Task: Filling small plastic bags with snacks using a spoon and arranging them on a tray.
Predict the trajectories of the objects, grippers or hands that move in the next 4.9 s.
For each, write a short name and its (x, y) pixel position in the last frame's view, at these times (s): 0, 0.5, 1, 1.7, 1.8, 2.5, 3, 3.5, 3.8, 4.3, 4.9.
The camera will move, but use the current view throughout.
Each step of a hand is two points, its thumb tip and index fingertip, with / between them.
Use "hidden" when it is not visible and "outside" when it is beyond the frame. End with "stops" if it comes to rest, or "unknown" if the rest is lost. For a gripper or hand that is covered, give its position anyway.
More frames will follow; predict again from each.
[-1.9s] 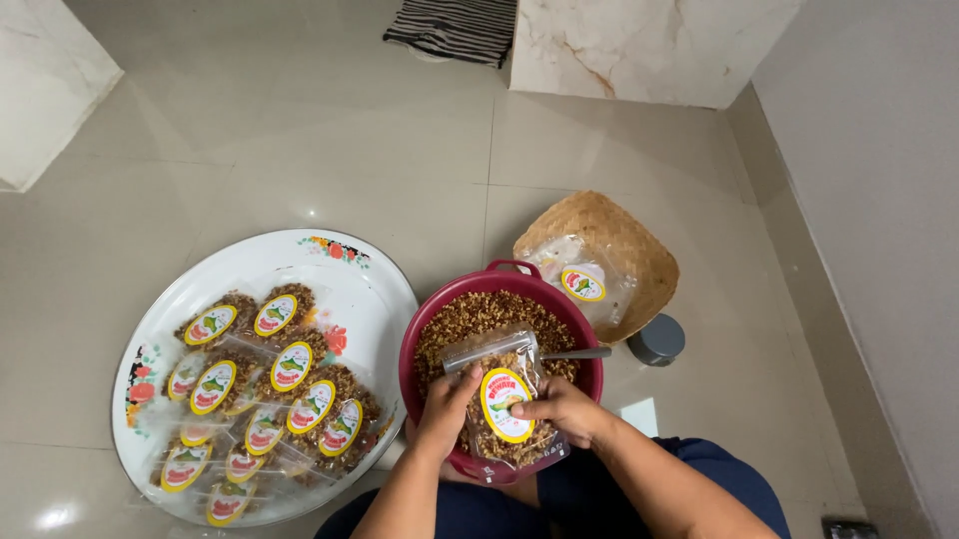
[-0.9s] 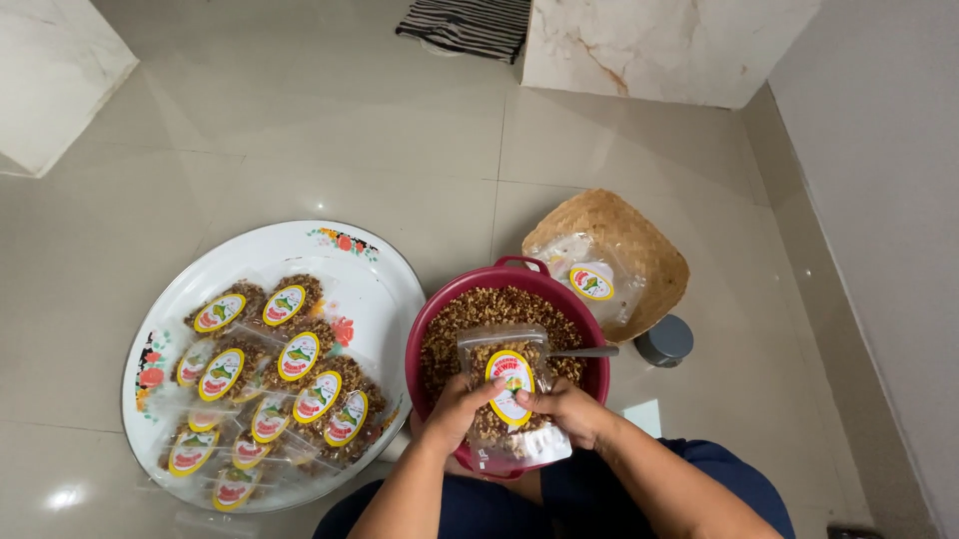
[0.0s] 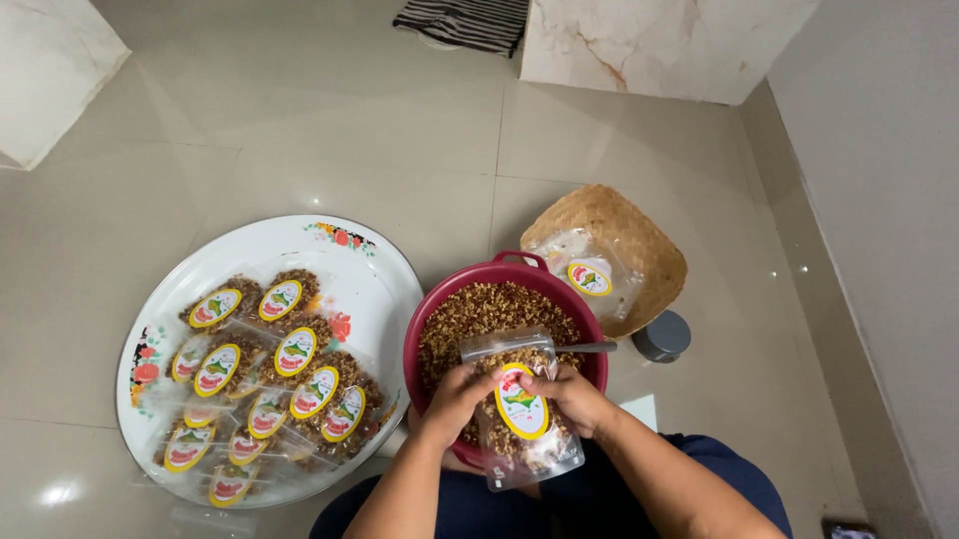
filled snack bag with yellow label: (520, 406) (526, 407) (513, 375) (508, 385) (508, 389) (518, 406) (519, 412) (522, 412) (525, 398) (512, 367) (505, 360)
left hand: (495, 380)/(506, 370) (503, 388)/(519, 383) (503, 389)/(508, 370) (497, 385)/(501, 369) (495, 379)/(502, 371) (497, 381)/(507, 383) (500, 388)/(507, 372) (497, 381)/(508, 374) (516, 414)/(519, 394) (507, 405)/(512, 379) (506, 408)/(508, 371)
right hand: (525, 386)/(516, 390) (533, 370)/(520, 381) (523, 403)/(516, 393) (520, 392)/(510, 389) (521, 395)/(514, 395) (528, 375)/(517, 384) (528, 378)/(520, 386) (527, 375)/(519, 382) (545, 354)/(528, 369) (530, 375)/(526, 381) (525, 393)/(518, 389)

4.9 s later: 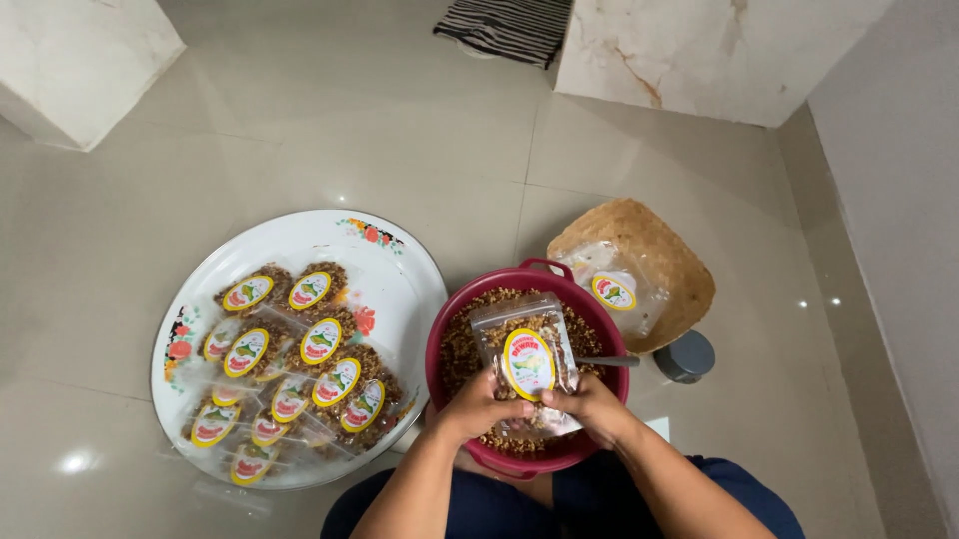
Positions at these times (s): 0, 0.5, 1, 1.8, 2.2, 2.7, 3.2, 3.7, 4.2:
filled snack bag with yellow label: (527, 365) (542, 374) (541, 388) (543, 414) (546, 422) (545, 426) (519, 394) (378, 342) (368, 380)
left hand: (526, 413)/(529, 377) (530, 404)/(533, 387) (528, 400)/(532, 390) (530, 397)/(533, 395) (534, 395)/(542, 381) (527, 390)/(531, 402) (462, 355)/(473, 351) (337, 351)/(348, 336) (347, 430)/(357, 415)
right hand: (546, 400)/(538, 396) (552, 394)/(542, 395) (547, 398)/(539, 396) (551, 383)/(542, 390) (554, 385)/(546, 391) (552, 385)/(542, 391) (560, 417)/(554, 404) (554, 383)/(541, 372) (555, 383)/(544, 376)

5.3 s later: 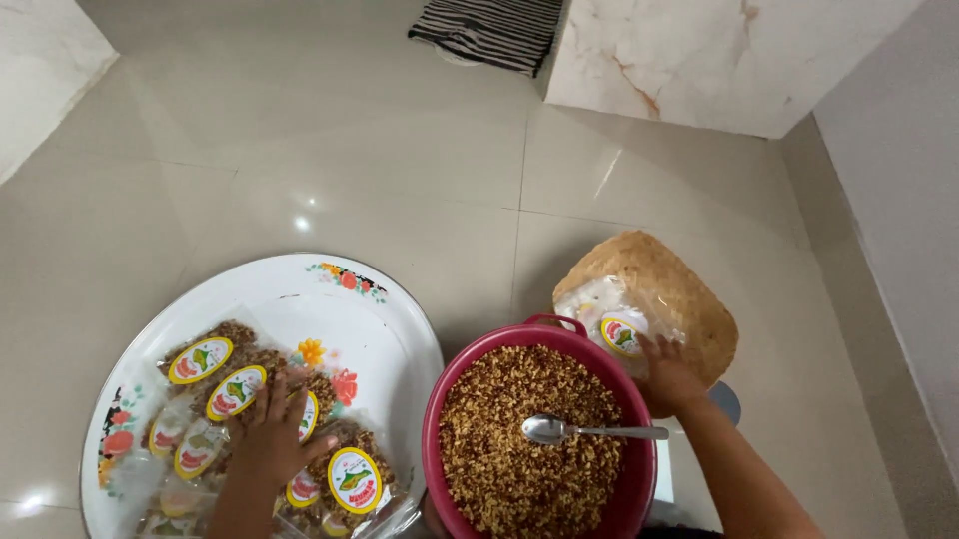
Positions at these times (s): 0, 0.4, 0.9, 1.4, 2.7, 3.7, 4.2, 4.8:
filled snack bag with yellow label: (354, 484) (343, 454) (355, 473) stops
clear zip bag with yellow label: (622, 334) (622, 336) (645, 323) (551, 478) (545, 505) (556, 534) (582, 536) (534, 514)
left hand: (334, 441)/(307, 393) (375, 530)/(392, 504) (461, 527)/(462, 473) (535, 483)/(518, 418) (535, 485)/(543, 451) (534, 489)/(524, 470) (542, 492)/(534, 498) (523, 479)/(525, 499)
right hand: (626, 378)/(642, 338) (652, 376)/(647, 364) (679, 393)/(664, 372) outside/(602, 488) (582, 492)/(580, 423) (582, 509)/(562, 448) (617, 473)/(560, 449) (593, 501)/(590, 499)

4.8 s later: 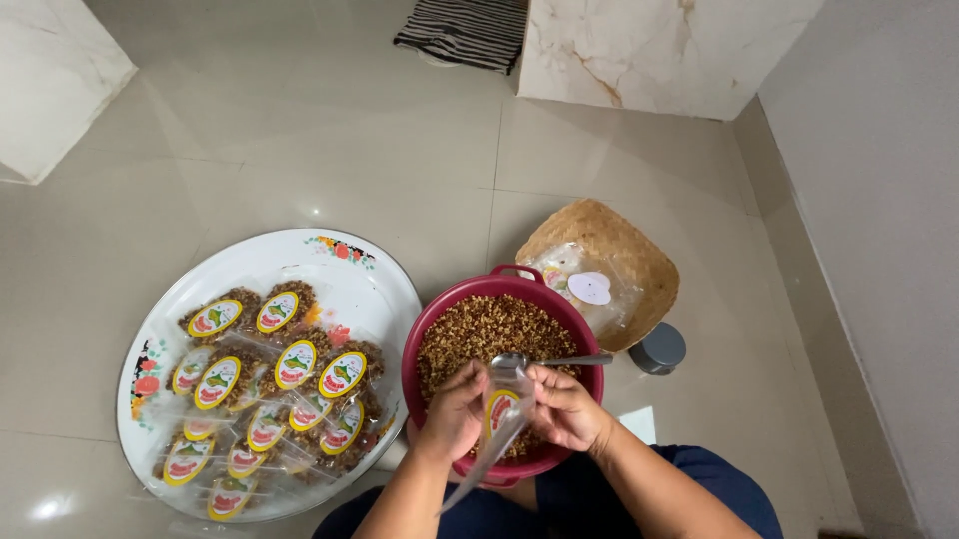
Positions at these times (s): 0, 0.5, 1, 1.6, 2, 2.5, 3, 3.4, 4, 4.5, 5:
clear zip bag with yellow label: (498, 421) (510, 474) (521, 402) (522, 445) (510, 431) (458, 388) (466, 389) (467, 386) (471, 392) (480, 408) (486, 414)
metal spoon: (551, 361) (551, 361) (551, 361) (551, 361) (552, 359) (553, 358) (546, 352) (571, 359) (558, 365) (610, 312) (590, 316)
left hand: (478, 373)/(480, 387) (514, 404)/(511, 407) (486, 434)/(496, 379) (501, 399)/(566, 424) (486, 396)/(525, 378) (409, 351)/(463, 330) (419, 350)/(472, 337) (423, 352)/(471, 338) (425, 351)/(485, 335) (444, 359)/(511, 361) (450, 364)/(520, 368)
right hand: (538, 390)/(536, 391) (529, 412)/(525, 435) (557, 375)/(547, 376) (562, 430)/(578, 428) (561, 380)/(559, 383) (594, 365)/(597, 349) (564, 351)/(554, 343) (597, 331)/(595, 341) (601, 328)/(589, 339) (689, 284)/(668, 291) (668, 287)/(644, 291)

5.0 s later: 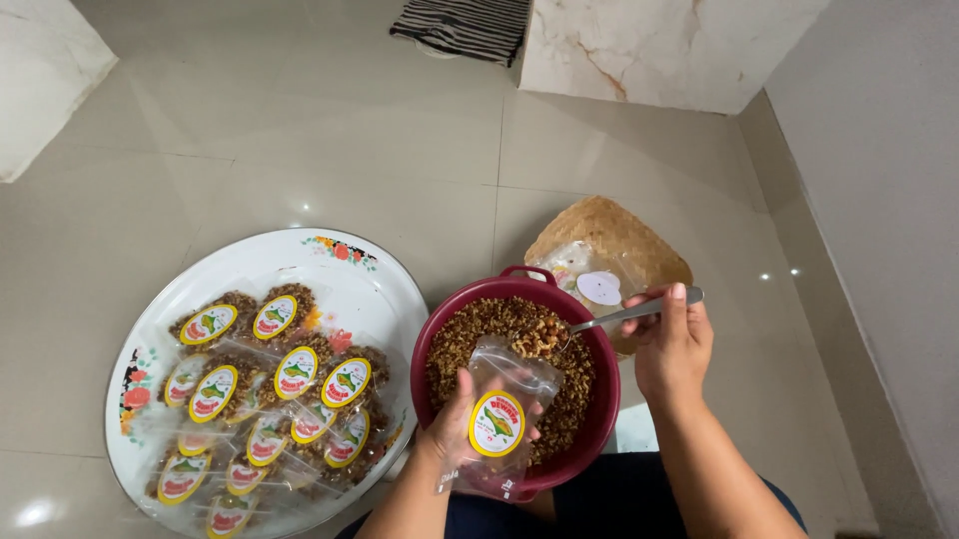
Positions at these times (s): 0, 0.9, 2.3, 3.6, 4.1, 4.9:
metal spoon: (602, 320) (602, 312) (562, 342) (591, 329) (604, 322) (571, 343)
left hand: (459, 370)/(529, 373) (459, 372)/(528, 376) (449, 367)/(516, 366) (458, 368)/(526, 377) (442, 376)/(515, 362) (448, 412)/(501, 367)
right hand: (682, 290)/(657, 294) (678, 302)/(657, 300) (608, 313)/(592, 320) (666, 314)/(636, 312) (687, 326)/(665, 315) (591, 318)/(580, 332)

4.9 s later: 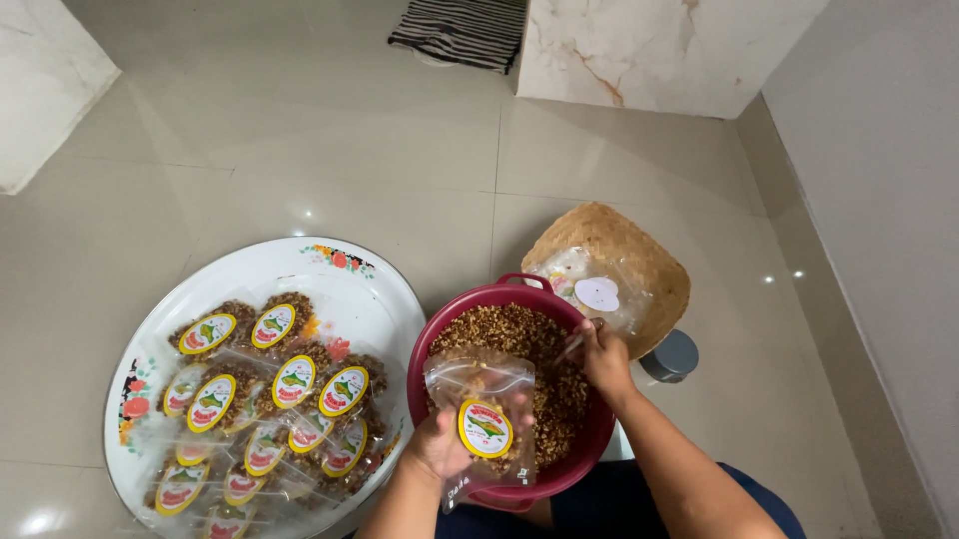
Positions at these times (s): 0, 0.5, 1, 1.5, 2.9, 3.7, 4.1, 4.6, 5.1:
clear zip bag with yellow label: (484, 428) (484, 421) (485, 414) (487, 417) (502, 430) (513, 444) (507, 438) (490, 425) (488, 425)
metal spoon: (568, 347) (565, 356) (558, 360) (554, 364) (581, 337) (567, 363) (560, 353) (549, 321) (546, 349)
left hand: (443, 419)/(496, 373) (450, 407)/(490, 362) (448, 392)/(495, 368) (420, 377)/(498, 371) (454, 372)/(524, 387) (468, 399)/(538, 389) (459, 395)/(533, 385) (439, 389)/(480, 391) (437, 390)/(480, 388)
right hand: (588, 322)/(577, 336) (587, 324)/(575, 339) (585, 328)/(573, 341) (589, 328)/(573, 340) (647, 310)/(622, 313) (612, 328)/(587, 337) (610, 317)/(583, 327) (597, 314)/(577, 311) (562, 333)/(547, 343)

